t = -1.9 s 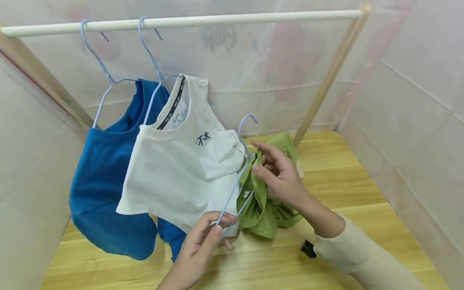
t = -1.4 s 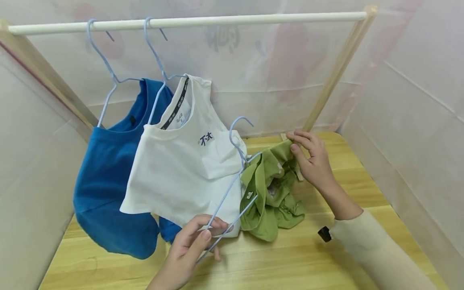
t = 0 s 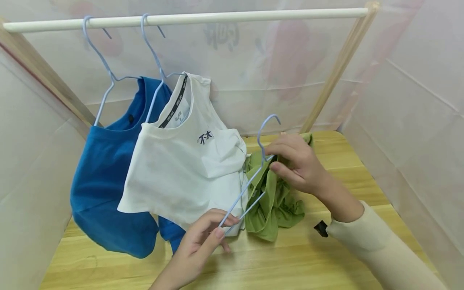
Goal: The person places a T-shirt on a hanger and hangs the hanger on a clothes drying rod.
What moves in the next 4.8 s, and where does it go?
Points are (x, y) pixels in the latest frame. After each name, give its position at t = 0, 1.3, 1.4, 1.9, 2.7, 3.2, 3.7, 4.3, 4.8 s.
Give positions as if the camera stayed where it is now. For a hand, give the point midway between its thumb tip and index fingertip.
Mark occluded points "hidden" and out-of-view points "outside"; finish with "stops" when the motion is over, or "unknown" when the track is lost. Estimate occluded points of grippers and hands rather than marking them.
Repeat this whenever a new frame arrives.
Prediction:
light blue wire hanger: (260, 169) (283, 156) (286, 154) (305, 138) (301, 153) (264, 170) (249, 169) (245, 171) (246, 173)
green T-shirt: (274, 197) (277, 189) (278, 192) (263, 204) (263, 199) (261, 202) (258, 206) (258, 198) (260, 198)
left hand: (228, 229) (278, 240) (275, 243) (236, 217) (234, 200) (248, 188) (251, 186) (241, 188) (241, 189)
right hand: (272, 160) (300, 136) (304, 132) (316, 120) (303, 135) (266, 160) (249, 170) (266, 158) (272, 163)

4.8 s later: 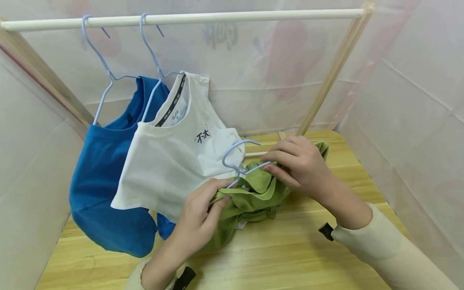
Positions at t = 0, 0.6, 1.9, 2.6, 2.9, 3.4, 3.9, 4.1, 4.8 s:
light blue wire hanger: (240, 174) (254, 166) (256, 169) (269, 158) (271, 157) (265, 164) (282, 146) (288, 139) (283, 105)
green T-shirt: (254, 198) (255, 197) (259, 195) (257, 194) (260, 195) (259, 197) (261, 190) (265, 189) (271, 183)
left hand: (235, 190) (226, 194) (225, 211) (221, 205) (224, 205) (225, 202) (216, 210) (223, 224) (261, 247)
right hand: (267, 164) (285, 156) (299, 152) (305, 147) (307, 146) (302, 154) (316, 138) (318, 129) (294, 84)

